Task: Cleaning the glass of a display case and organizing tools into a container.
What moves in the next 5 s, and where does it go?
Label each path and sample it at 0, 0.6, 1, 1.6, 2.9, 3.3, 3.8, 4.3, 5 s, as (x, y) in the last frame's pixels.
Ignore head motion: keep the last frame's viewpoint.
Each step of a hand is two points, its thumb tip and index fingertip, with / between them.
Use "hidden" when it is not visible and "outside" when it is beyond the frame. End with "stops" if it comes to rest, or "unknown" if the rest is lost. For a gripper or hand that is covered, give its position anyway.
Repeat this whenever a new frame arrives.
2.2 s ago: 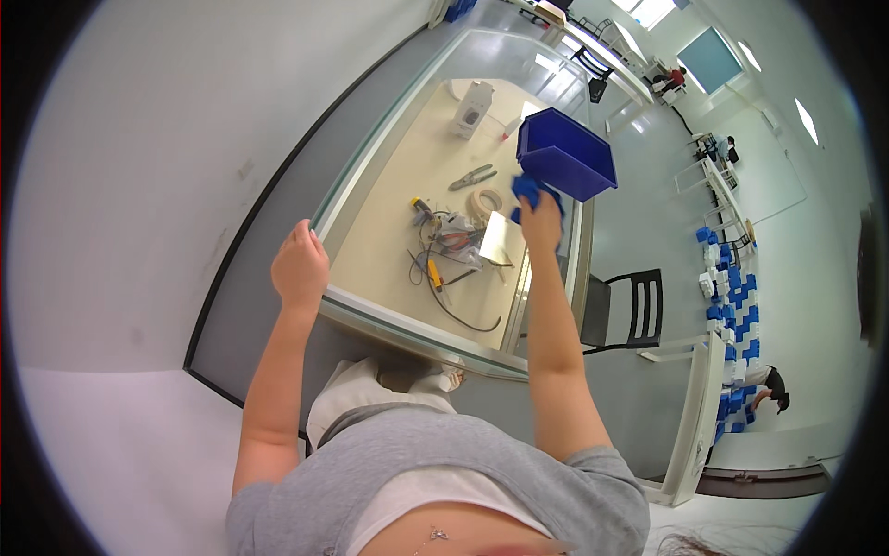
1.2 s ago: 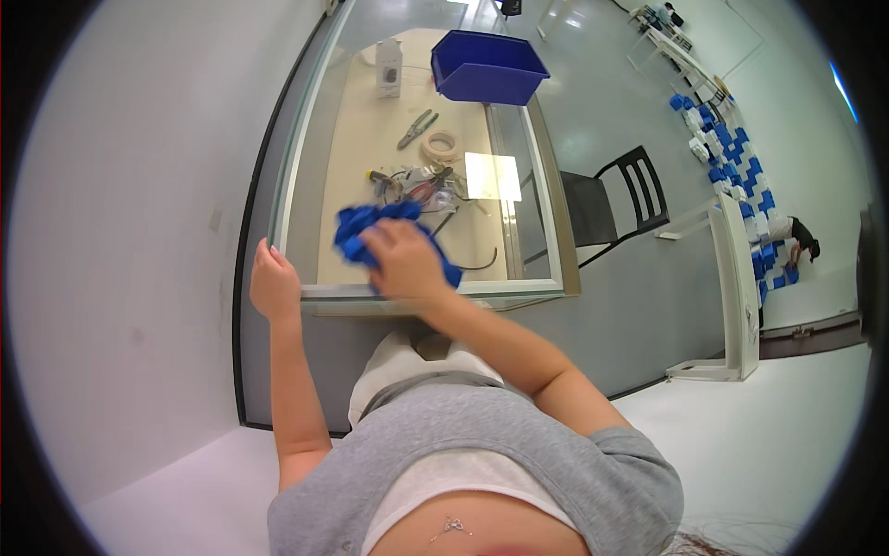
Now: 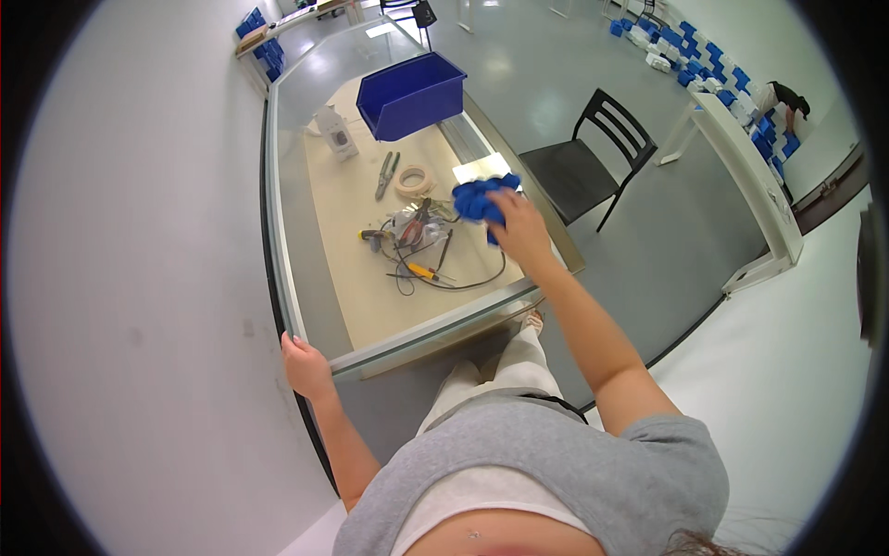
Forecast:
blue cleaning cloth: (483, 199) (372, 328) (490, 210) (565, 232) (474, 173) (512, 248) (474, 151) (411, 68) (353, 61)
left hand: (294, 338)/(285, 334) (294, 339)/(285, 334) (291, 338)/(282, 333) (427, 272)/(403, 254) (466, 270)/(449, 252) (465, 270)/(447, 256) (469, 278)/(450, 262) (478, 289)/(438, 295) (479, 262)/(448, 280)
right hand: (487, 224)/(487, 196) (398, 346)/(370, 329) (475, 247)/(477, 218) (578, 262)/(571, 234) (488, 185)/(477, 170) (542, 266)/(520, 249) (499, 160)/(481, 140) (425, 84)/(413, 74) (354, 67)/(352, 63)

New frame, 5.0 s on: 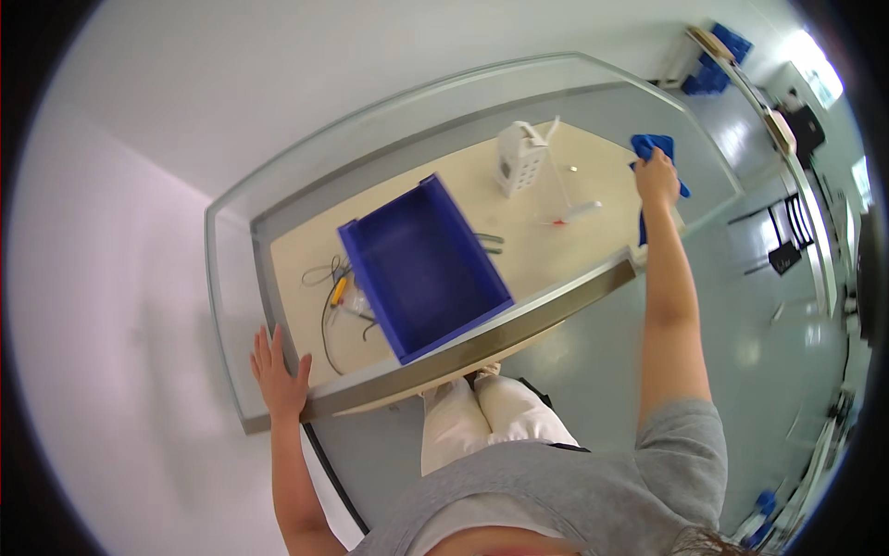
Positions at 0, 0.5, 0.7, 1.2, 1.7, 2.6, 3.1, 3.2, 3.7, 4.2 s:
blue cleaning cloth: (654, 156) (664, 127) (662, 118) (621, 155) (619, 226) (628, 252) (624, 242) (648, 237) (570, 135) (556, 150)
dark blue plastic bin: (422, 267) (422, 267) (422, 267) (422, 267) (422, 267) (422, 267) (422, 267) (422, 267) (422, 267) (441, 279)
left hand: (304, 358)/(275, 328) (298, 345)/(269, 319) (283, 331)/(258, 307) (287, 349)/(279, 337) (283, 369)/(285, 352) (289, 374)/(291, 357) (308, 366)/(309, 360) (311, 366)/(312, 360) (298, 339)/(293, 328) (384, 245)/(382, 238)
right hand: (643, 158)/(654, 154) (655, 140)/(665, 129) (651, 144)/(662, 122) (626, 192)/(638, 169) (606, 252)/(628, 245) (628, 258)/(640, 248) (620, 259)/(635, 242) (639, 254)/(655, 237) (580, 181)/(583, 151) (574, 196)/(578, 168)

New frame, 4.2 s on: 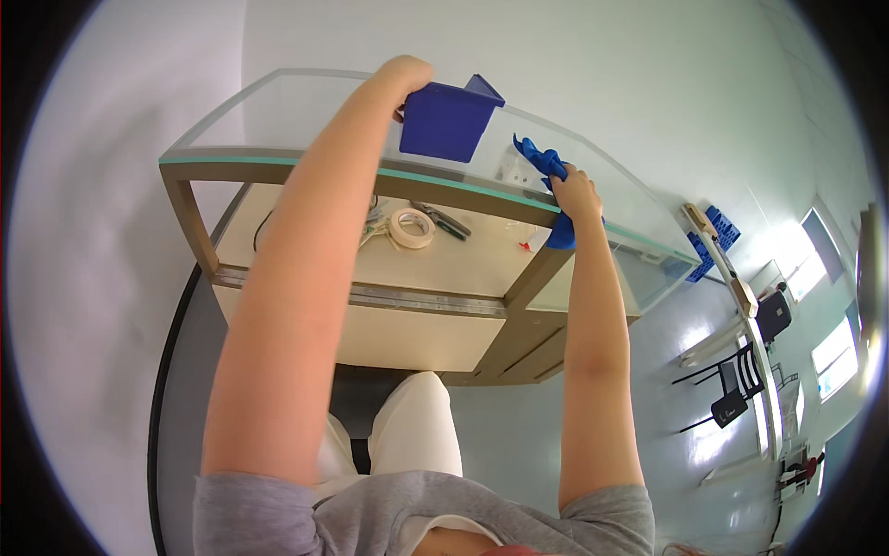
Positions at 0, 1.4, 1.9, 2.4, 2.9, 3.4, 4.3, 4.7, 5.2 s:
blue cleaning cloth: (549, 168) (480, 271) (394, 318) (453, 249) (490, 254) stops
dark blue plastic bin: (447, 118) (273, 356) (275, 349) (272, 349) (268, 261) (292, 269) (307, 270) (314, 266) (300, 260)
green-handled pliers: (443, 220) (443, 220) (443, 220) (443, 220) (443, 220) (456, 227) (306, 255) (299, 272) (278, 271)
left hand: (428, 79)/(423, 89) (238, 390)/(237, 374) (238, 382)/(236, 370) (237, 384)/(235, 369) (239, 298)/(231, 285) (265, 289)/(256, 289) (318, 285)/(296, 290) (308, 282)/(294, 289) (272, 270)/(266, 278)
right hand: (554, 177)/(563, 169) (488, 262)/(494, 246) (420, 325)/(398, 303) (456, 255)/(453, 238) (490, 254)/(488, 228) (449, 235)/(463, 219) (331, 276)/(347, 253) (312, 282)/(319, 266) (418, 236)/(419, 222)

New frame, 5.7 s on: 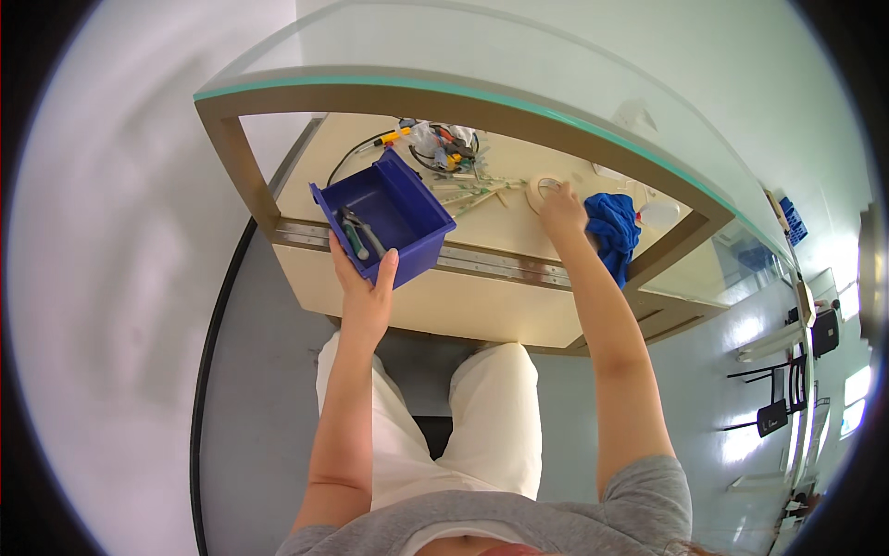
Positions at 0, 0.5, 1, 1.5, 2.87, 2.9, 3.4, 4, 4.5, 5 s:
dark blue plastic bin: (383, 218) (386, 220) (385, 221) (385, 219) (379, 220) (378, 221) (384, 220) (382, 218) (353, 200) (344, 195)
roll of masking tape: (547, 193) (566, 208) stops
bunch of wrapped chopsticks: (476, 193) (466, 198) (459, 166) (492, 161) (559, 183) (554, 184) (509, 174) (391, 208) (345, 197) (345, 197)
red and black pliers: (451, 140) (451, 140) (451, 140) (451, 140) (451, 140) (451, 140) (451, 140) (451, 140) (451, 140) (466, 156)
left hand: (392, 252)/(335, 236) (394, 256)/(338, 238) (394, 258)/(339, 240) (392, 257)/(336, 241) (383, 255)/(330, 237) (383, 255)/(329, 236) (388, 257)/(330, 236) (394, 255)/(336, 235) (335, 223)/(295, 204) (317, 226)/(294, 216)
right hand: (545, 206)/(547, 196) (491, 195)/(489, 179) (493, 169)/(491, 152) (497, 179)/(508, 180) (556, 162)/(552, 159) (547, 168)/(545, 164) (503, 202)/(510, 198) (411, 214)/(410, 205) (470, 156)/(464, 145) (471, 148)/(471, 155)

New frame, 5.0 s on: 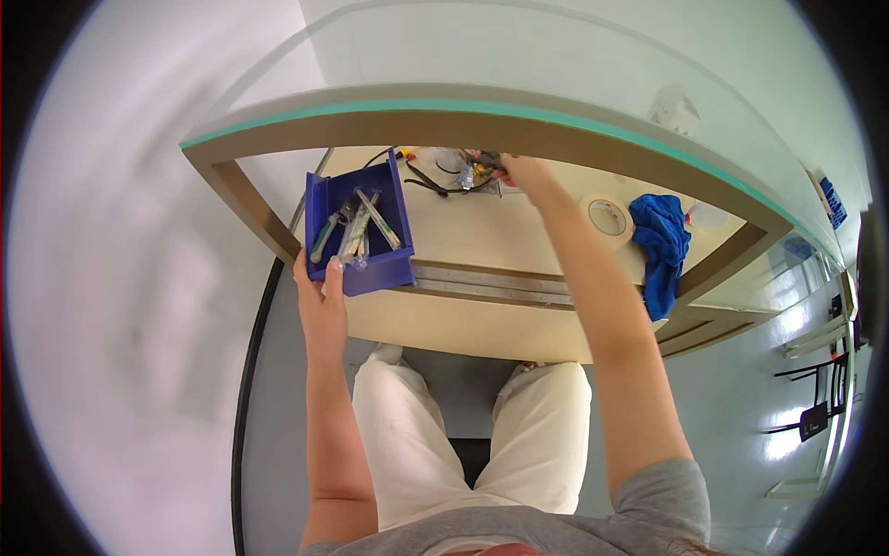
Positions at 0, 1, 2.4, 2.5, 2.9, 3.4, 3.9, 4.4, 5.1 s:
red and black pliers: (492, 163) (540, 214) (379, 233) stops
crumpled silver pouch: hidden (494, 147) hidden hidden (493, 191) (506, 193) (496, 254) stops
black and yellow screwdriver: hidden hidden hidden hidden hidden hidden (539, 154) (518, 192) (336, 234)
right hand: (497, 154)/(497, 161) (526, 218)/(554, 195) (468, 150)/(473, 136) (482, 145)/(488, 133) (485, 121)/(491, 112) (510, 119)/(511, 114) (565, 101)/(561, 99) (496, 163)/(489, 154) (437, 129)/(441, 119)

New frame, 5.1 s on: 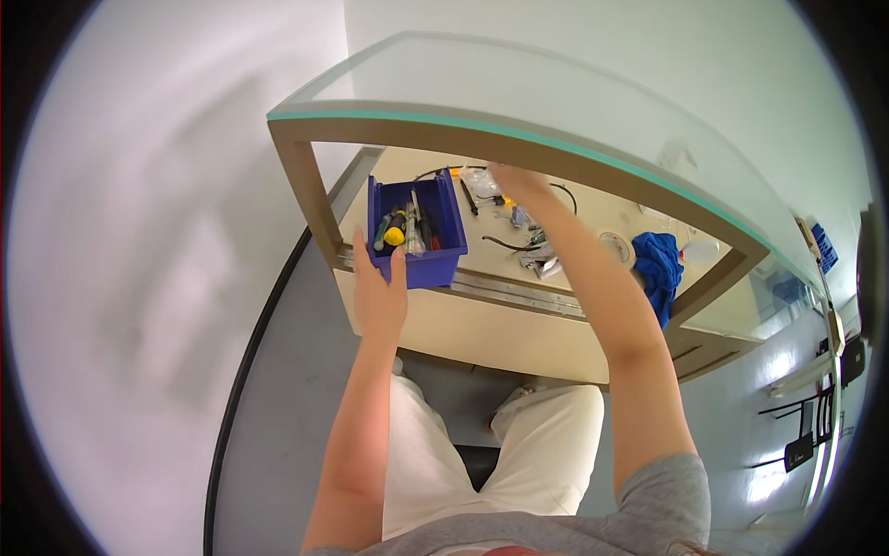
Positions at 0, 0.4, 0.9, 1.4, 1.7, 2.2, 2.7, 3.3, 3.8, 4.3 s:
small orange-handled screwdriver: (507, 202) (514, 200) (512, 207) (546, 192) (512, 201) (426, 226) (442, 242) stops
long yellow-handled screwdriver: (456, 172) (456, 172) (456, 172) (456, 172) (456, 172) (456, 172) (456, 172) (485, 176) (506, 179) (438, 184)
clear plastic bag: (481, 182) (481, 182) (481, 182) (481, 182) (481, 182) (481, 182) hidden hidden (501, 184) (528, 203)
right hand: (487, 157)/(488, 149) (521, 184)/(520, 175) (526, 217)/(522, 205) (553, 201)/(556, 189) (563, 172)/(565, 160) (430, 226)/(457, 226) (460, 142)/(462, 136) (445, 162)/(450, 156) (508, 201)/(517, 196) (435, 203)/(440, 189)

